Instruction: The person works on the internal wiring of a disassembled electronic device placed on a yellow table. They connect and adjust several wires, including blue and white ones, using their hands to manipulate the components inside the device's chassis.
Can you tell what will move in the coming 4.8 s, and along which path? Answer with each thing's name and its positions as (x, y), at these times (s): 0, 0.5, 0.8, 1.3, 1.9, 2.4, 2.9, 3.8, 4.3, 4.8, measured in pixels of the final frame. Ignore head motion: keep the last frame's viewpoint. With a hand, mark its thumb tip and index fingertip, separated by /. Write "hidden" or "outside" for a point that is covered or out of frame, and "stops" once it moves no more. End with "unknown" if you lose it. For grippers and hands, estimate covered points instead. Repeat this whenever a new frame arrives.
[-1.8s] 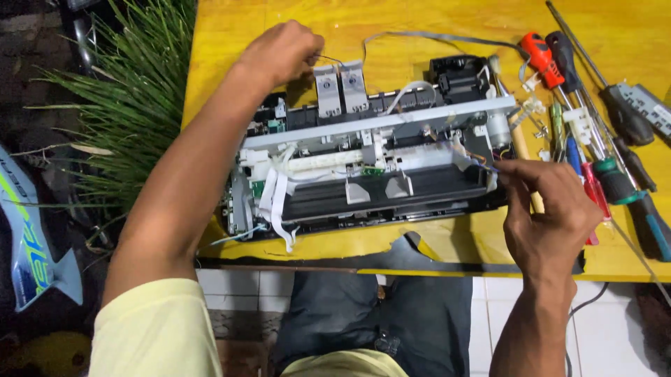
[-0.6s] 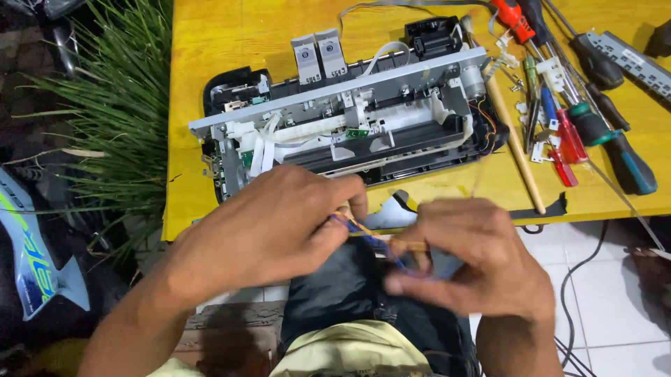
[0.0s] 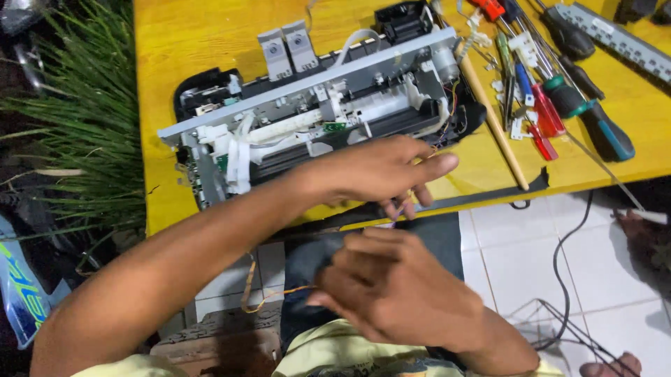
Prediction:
twisted orange and blue wire bundle: (396, 215) (435, 163) (444, 192) (468, 180) (467, 157) (465, 141) (473, 149) (472, 147) (466, 148) (462, 149)
left hand: (455, 162)/(448, 175) (442, 168)/(445, 195) (448, 206)/(441, 226) (458, 146)/(467, 143) (466, 148)/(464, 143) (468, 150)/(462, 129) (465, 154)/(472, 140) (465, 151)/(467, 137) (443, 152)/(448, 148) (423, 154)/(430, 143)
right hand: (305, 298)/(334, 286) (408, 304)/(377, 285) (448, 159)/(431, 157) (475, 155)/(455, 165) (469, 128)/(473, 119) (464, 129)/(470, 114) (479, 123)/(478, 114) stops

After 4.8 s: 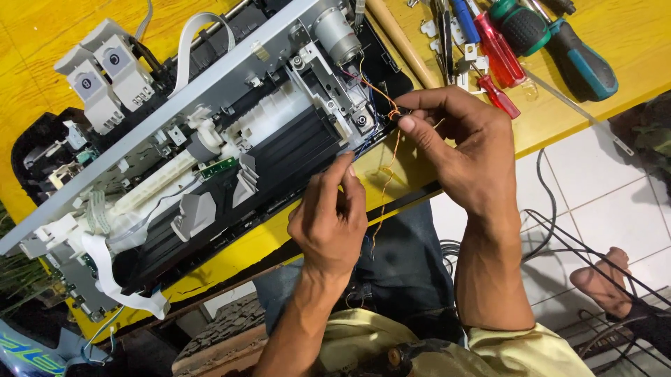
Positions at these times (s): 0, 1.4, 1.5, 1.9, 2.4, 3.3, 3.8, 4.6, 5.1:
twisted orange and blue wire bundle: (392, 157) (373, 157) (375, 158) (381, 145) (390, 147) (353, 154) (342, 165) (335, 162) (337, 156)
left hand: (346, 170)/(349, 159) (338, 171)/(355, 145) (343, 173)/(354, 146) (341, 174)/(355, 145) (344, 174)/(356, 146) (344, 214)/(329, 178) (330, 198)/(330, 185) (317, 190)/(318, 181) (323, 184)/(326, 173)
right hand: (398, 119)/(399, 102) (387, 117)/(392, 106) (389, 117)/(388, 104) (383, 135)/(380, 106) (390, 152)/(406, 138) (337, 176)/(333, 178) (348, 175)/(354, 167) (357, 143)/(353, 138) (358, 142)/(358, 134)

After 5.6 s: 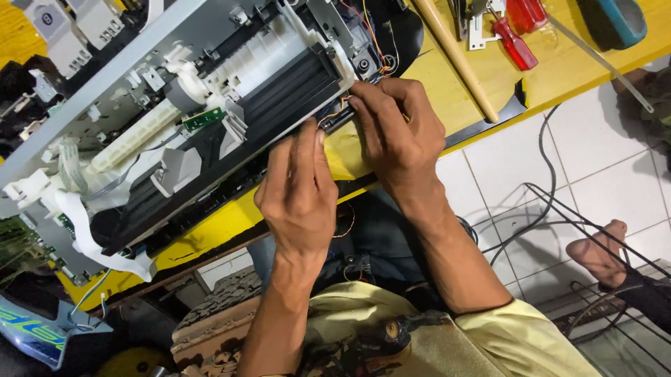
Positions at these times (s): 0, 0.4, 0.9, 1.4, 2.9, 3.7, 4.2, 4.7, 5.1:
twisted orange and blue wire bundle: (333, 114) (345, 102) (343, 101) (347, 108) (352, 92) (364, 89) (363, 85) (366, 78) (363, 84)
left hand: (318, 135)/(315, 124) (331, 129)/(337, 114) (321, 128)/(327, 116) (346, 135)/(348, 118) (376, 177)/(344, 128) (375, 180)/(356, 126) (361, 181)/(344, 124) (347, 153)/(330, 100) (350, 162)/(335, 100)
right hand: (360, 93)/(356, 83) (361, 92)/(355, 83) (361, 99)/(351, 89) (360, 98)/(351, 89) (340, 111)/(341, 97) (355, 92)/(379, 94) (363, 94)/(369, 94) (356, 91)/(362, 85) (350, 96)/(343, 92)

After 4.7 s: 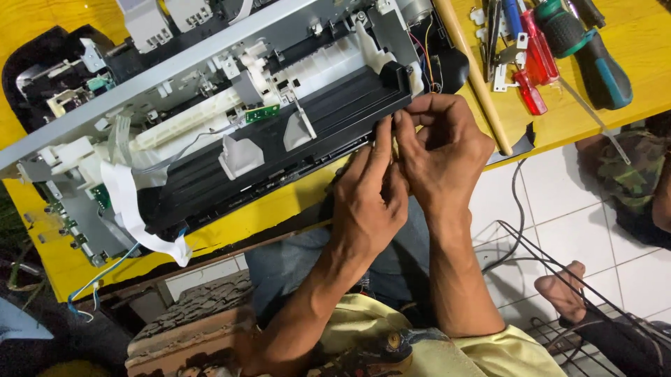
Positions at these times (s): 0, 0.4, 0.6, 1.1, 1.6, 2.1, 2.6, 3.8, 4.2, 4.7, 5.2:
twisted orange and blue wire bundle: (419, 98) (413, 103) (406, 110) (392, 119) (389, 118) (367, 131) (378, 131) (358, 136) (349, 140) (356, 138) (342, 157)
left hand: (392, 162)/(389, 112) (386, 172)/(386, 113) (371, 172)/(383, 134) (383, 147)/(382, 134) (383, 128)/(380, 133) (362, 138)/(357, 137) (368, 125)/(365, 145) (349, 157)/(347, 143) (340, 153)/(339, 140) (347, 146)/(347, 138) (341, 138)/(336, 147)
right hand: (403, 109)/(411, 105) (399, 112)/(395, 108) (399, 126)/(394, 116) (395, 117)/(399, 115) (394, 117)/(396, 112) (398, 111)/(396, 121) (399, 110)/(399, 122) (372, 133)/(371, 130) (369, 141)/(361, 130) (370, 142)/(363, 130) (353, 163)/(354, 127)

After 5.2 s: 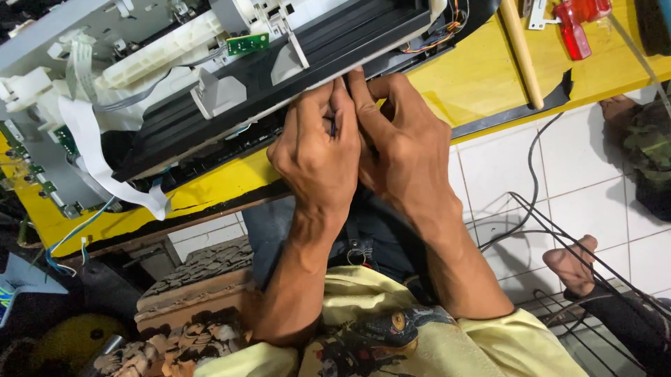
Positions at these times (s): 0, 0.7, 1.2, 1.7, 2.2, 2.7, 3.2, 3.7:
twisted orange and blue wire bundle: (338, 105) (333, 111) (334, 80) (319, 97) (292, 81) (282, 80) (280, 94) (279, 90)
left hand: (336, 80)/(331, 92) (332, 86)/(328, 91) (328, 98)/(331, 88) (302, 98)/(301, 108) (272, 85)/(272, 101) (262, 76)/(259, 117) (267, 103)/(270, 114) (272, 104)/(270, 124)
right hand: (350, 112)/(352, 66) (346, 121)/(348, 73) (337, 147)/(337, 66) (329, 154)/(326, 77) (318, 149)/(317, 68) (319, 144)/(317, 69) (314, 136)/(316, 74) (309, 147)/(295, 92)

